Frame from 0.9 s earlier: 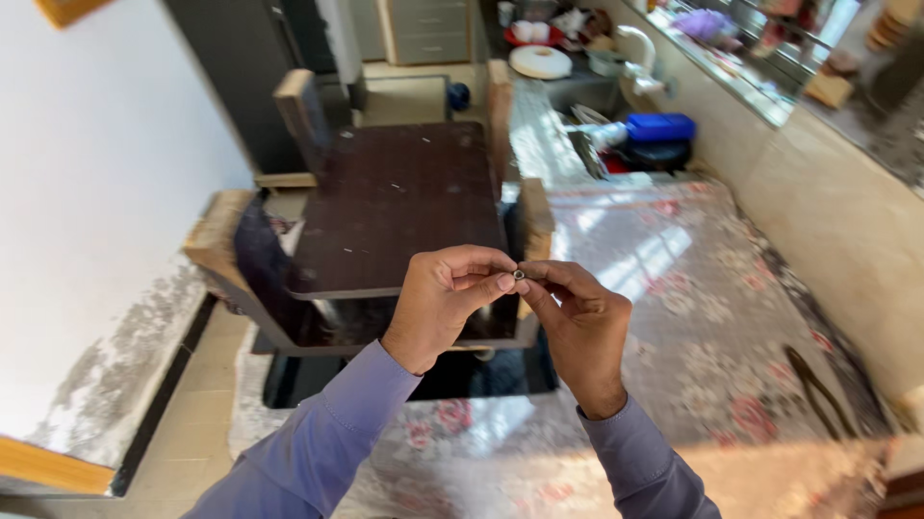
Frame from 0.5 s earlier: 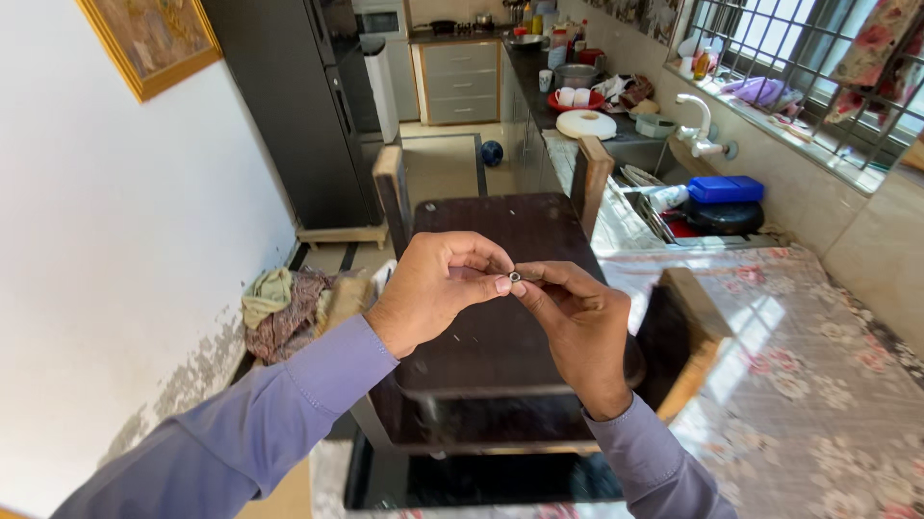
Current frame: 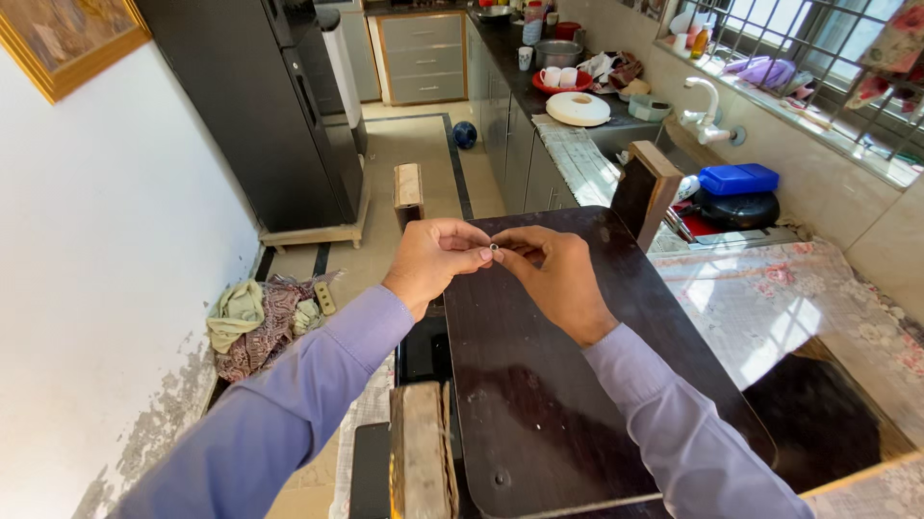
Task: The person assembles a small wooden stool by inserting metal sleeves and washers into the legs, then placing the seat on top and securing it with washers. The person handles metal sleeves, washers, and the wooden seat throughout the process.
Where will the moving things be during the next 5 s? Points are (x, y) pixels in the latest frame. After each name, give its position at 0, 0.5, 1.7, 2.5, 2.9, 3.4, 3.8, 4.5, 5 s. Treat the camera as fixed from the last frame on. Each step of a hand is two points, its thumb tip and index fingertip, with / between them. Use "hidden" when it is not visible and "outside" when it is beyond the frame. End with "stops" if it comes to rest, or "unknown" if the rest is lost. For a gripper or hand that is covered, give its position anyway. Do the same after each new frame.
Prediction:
small metal sleeve: (494, 248) (464, 220) (446, 226) stops
left hand: (485, 253)/(487, 243) (465, 274)/(430, 218) (459, 259)/(425, 211) stops
right hand: (499, 254)/(498, 239) (468, 223)/(466, 215) (451, 230)/(451, 221) stops

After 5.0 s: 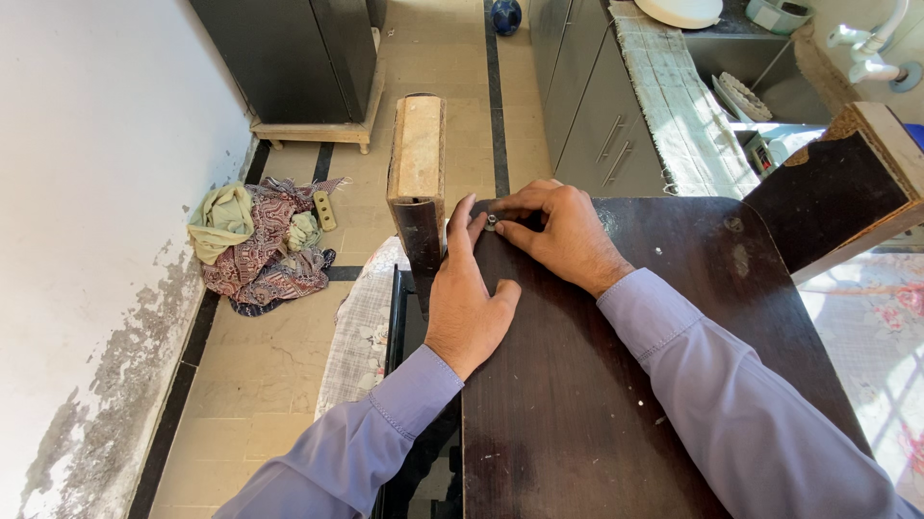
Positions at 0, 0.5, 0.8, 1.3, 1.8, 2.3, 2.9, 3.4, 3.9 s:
left hand: (504, 283)/(462, 193) (506, 285)/(464, 194) (505, 283)/(460, 195) (505, 285)/(461, 193) (505, 284)/(462, 196) (505, 285)/(461, 197) (505, 285)/(462, 197) (505, 287)/(464, 197) (520, 275)/(469, 166)

